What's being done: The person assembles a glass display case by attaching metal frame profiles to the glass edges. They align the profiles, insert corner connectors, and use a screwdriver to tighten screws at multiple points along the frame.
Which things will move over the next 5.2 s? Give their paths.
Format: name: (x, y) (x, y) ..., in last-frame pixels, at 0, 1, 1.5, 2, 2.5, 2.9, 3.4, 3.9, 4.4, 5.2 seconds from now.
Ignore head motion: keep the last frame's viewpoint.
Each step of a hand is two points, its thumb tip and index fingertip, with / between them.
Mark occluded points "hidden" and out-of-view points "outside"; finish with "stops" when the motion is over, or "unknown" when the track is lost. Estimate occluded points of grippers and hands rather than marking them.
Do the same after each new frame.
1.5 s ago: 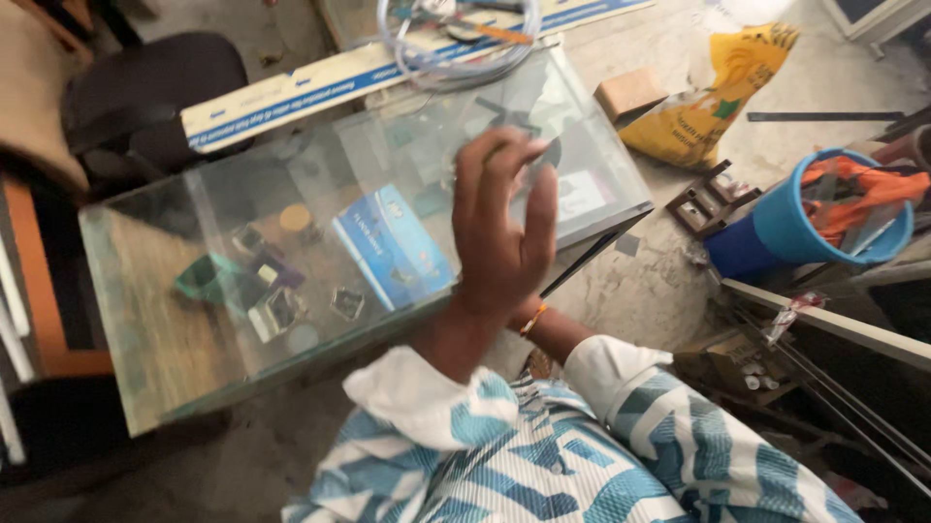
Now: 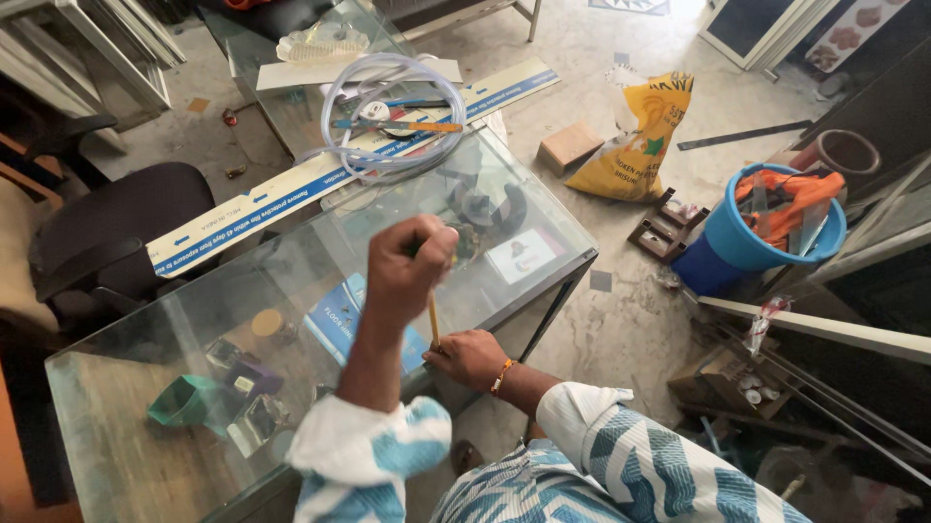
screwdriver with yellow shaft and green handle: (432, 305) (426, 308) (423, 317) (428, 251) (419, 256) (436, 260) (423, 252) (426, 252) (426, 265) (429, 307)
left hand: (462, 229)/(448, 253) (447, 247)/(427, 265) (430, 228)/(415, 245) (453, 234)/(435, 248) (450, 229)/(426, 242) (474, 241)/(447, 235) (446, 226)/(434, 248) (457, 231)/(441, 248) (465, 254)/(442, 251) (454, 244)/(445, 266)

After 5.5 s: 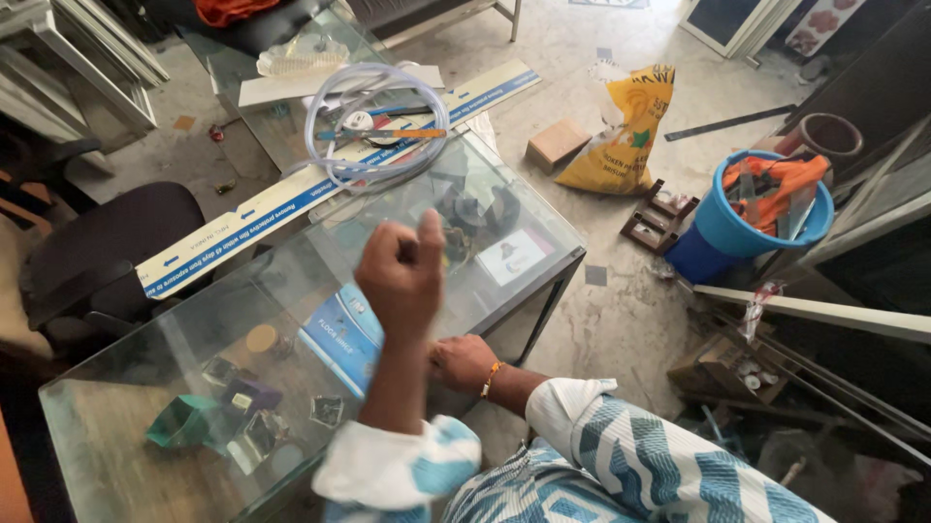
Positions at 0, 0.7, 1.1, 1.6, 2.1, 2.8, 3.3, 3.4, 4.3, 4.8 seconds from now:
screwdriver with yellow shaft and green handle: (407, 254) (396, 317) (404, 316) (420, 338) (409, 264) (398, 273) (407, 321) (397, 318) (406, 348) (342, 317)
dark metal profile frame: (524, 299) (516, 317) (520, 316) (520, 317) (525, 314) (527, 311) (525, 312) (524, 313) (520, 317) (519, 318)
left hand: (443, 232)/(418, 262) (392, 246)/(387, 265) (415, 253)/(415, 265) (454, 276)/(422, 291) (441, 235)/(419, 274) (424, 238)/(403, 277) (423, 280)/(383, 289) (401, 274)/(371, 284) (394, 255)/(385, 290) (338, 296)/(335, 287)
right hand: (417, 372)/(427, 362) (414, 369)/(417, 363) (422, 370)/(423, 362) (417, 373)/(418, 363) (420, 372)/(423, 365) (421, 372)/(423, 363) (416, 369)/(427, 361) (416, 369)/(429, 361) (415, 374)/(427, 367) (435, 358)/(425, 337)

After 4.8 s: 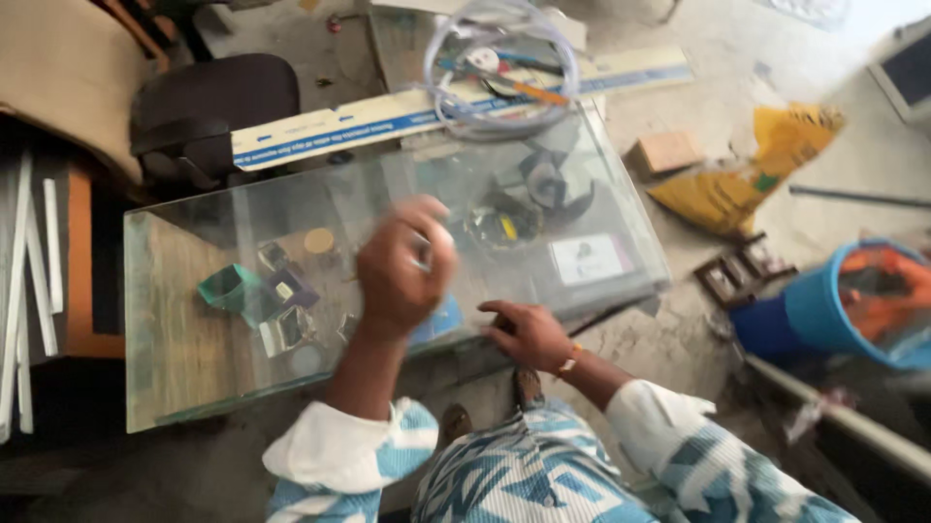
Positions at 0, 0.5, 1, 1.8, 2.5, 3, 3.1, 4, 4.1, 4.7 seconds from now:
screwdriver with yellow shaft and green handle: (422, 254) (379, 259) (390, 259) stops
dark metal profile frame: (582, 320) (566, 308) (566, 308) (560, 319) (557, 321) (573, 332) (573, 332) (550, 328) (549, 327) (542, 330)
thin dark screw: hidden hidden hidden hidden (491, 308) (478, 341) (479, 341) (475, 337) (474, 338) (459, 346)
left hand: (432, 235)/(433, 225) (478, 262)/(480, 255) (466, 278)/(458, 253) (460, 364)/(442, 342) (468, 362)/(463, 347) (473, 370)/(470, 365) (472, 369)/(470, 366) (478, 362)/(474, 348) (478, 360)/(473, 347) (472, 359)/(465, 346)
right hand: (487, 326)/(483, 302) (511, 109)/(509, 105) (490, 92)/(493, 90) (515, 102)/(513, 98) (514, 344)/(505, 323) (490, 372)/(489, 359) (490, 372)/(490, 358) (502, 345)/(492, 336) (497, 344)/(490, 337) (471, 344)/(469, 337)

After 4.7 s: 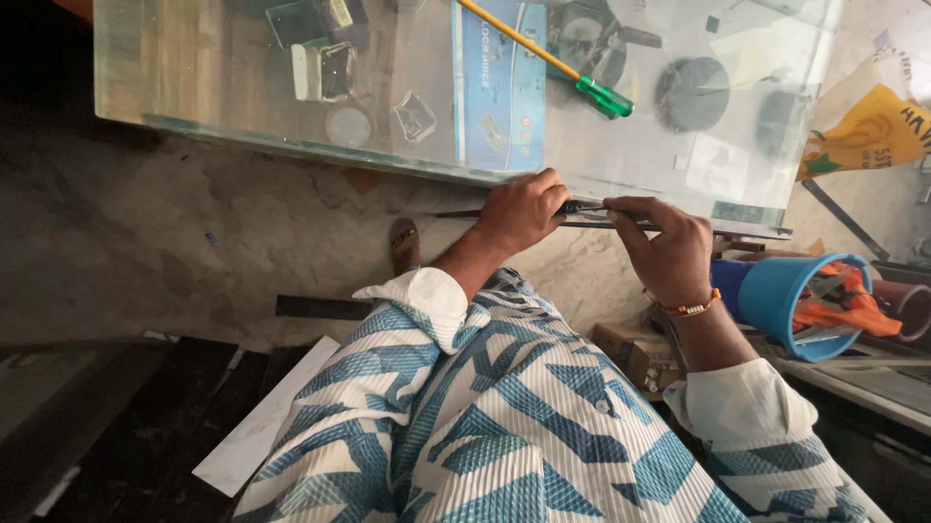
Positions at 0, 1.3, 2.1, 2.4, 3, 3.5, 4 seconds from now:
screwdriver with yellow shaft and green handle: (541, 54) (541, 54) (530, 44) (526, 39) (892, 123) (825, 141) (812, 143)
dark metal profile frame: (647, 224) (626, 225) (640, 218) (637, 219) (670, 219) (658, 217) (657, 215)
thin dark screw: (594, 208) (572, 208) hidden hidden hidden hidden hidden
right hand: (613, 213)/(614, 204) (577, 213)/(582, 205) (613, 116)/(627, 108) (595, 92)/(610, 63) outside outside/(874, 142) outside/(849, 139)

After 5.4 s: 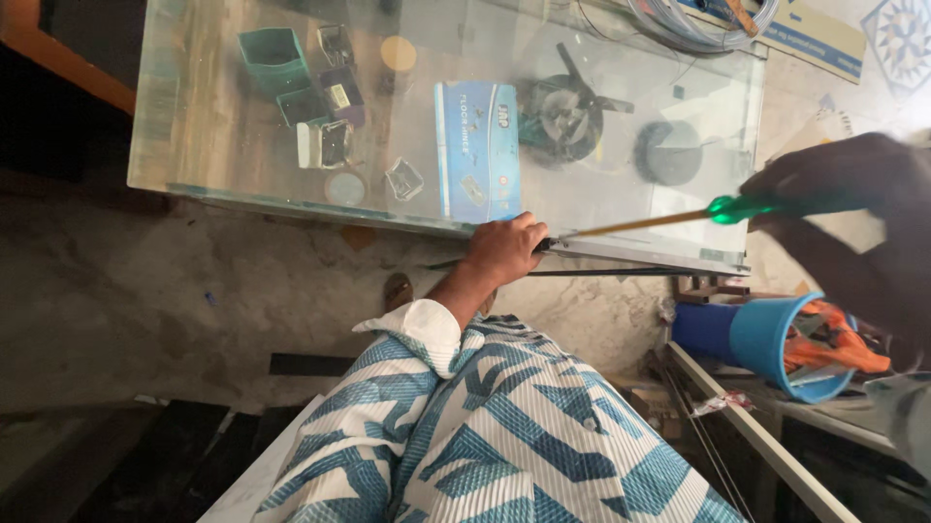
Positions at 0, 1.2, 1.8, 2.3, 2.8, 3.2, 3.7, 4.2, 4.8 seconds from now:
screwdriver with yellow shaft and green handle: (691, 216) (700, 210) (699, 221) (688, 212) (692, 221) (691, 221) (686, 198) (692, 226) (692, 227)
right hand: (750, 220)/(748, 194) (760, 209)/(774, 179) (753, 233)/(773, 199) (753, 242)/(771, 198) (744, 233)/(788, 205) (745, 230)/(771, 206) (725, 218)/(728, 179) (750, 229)/(776, 209) (742, 245)/(762, 221)

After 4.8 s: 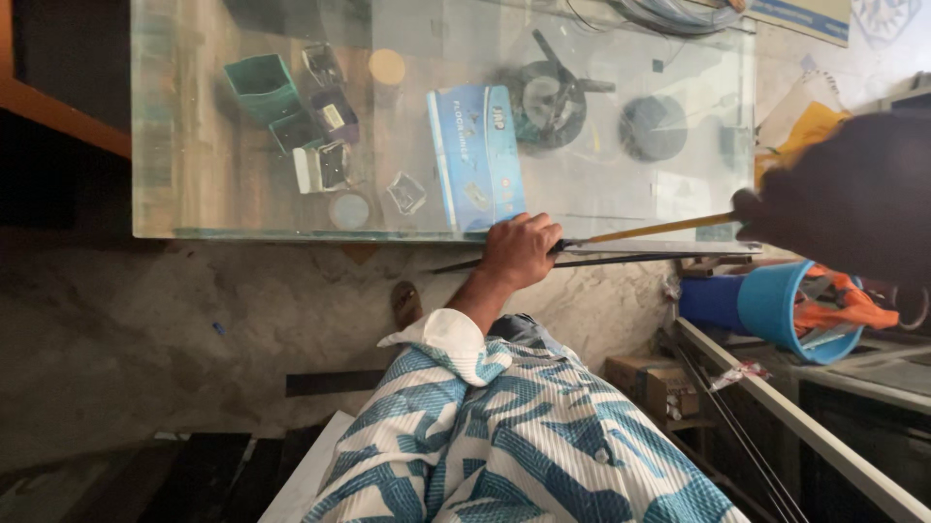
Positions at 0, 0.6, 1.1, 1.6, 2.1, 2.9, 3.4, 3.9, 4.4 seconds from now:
screwdriver with yellow shaft and green handle: (706, 221) (702, 216) (714, 213) (708, 227) (712, 213) (817, 198) (745, 239) (611, 140) (621, 147)
left hand: (552, 254)/(553, 240) (552, 255)/(555, 237) (553, 253)/(554, 238) (558, 252)/(557, 239) (553, 254)/(558, 238) (552, 262)/(550, 242) (557, 262)/(548, 231) (543, 349)/(492, 336) (571, 386)/(523, 383)
right hand: (759, 237)/(777, 210) (765, 230)/(764, 202) (780, 220)/(767, 192) (763, 233)/(793, 219) (769, 228)/(785, 197) (832, 245)/(823, 246) (787, 266)/(789, 252) (688, 154)/(691, 136) outside

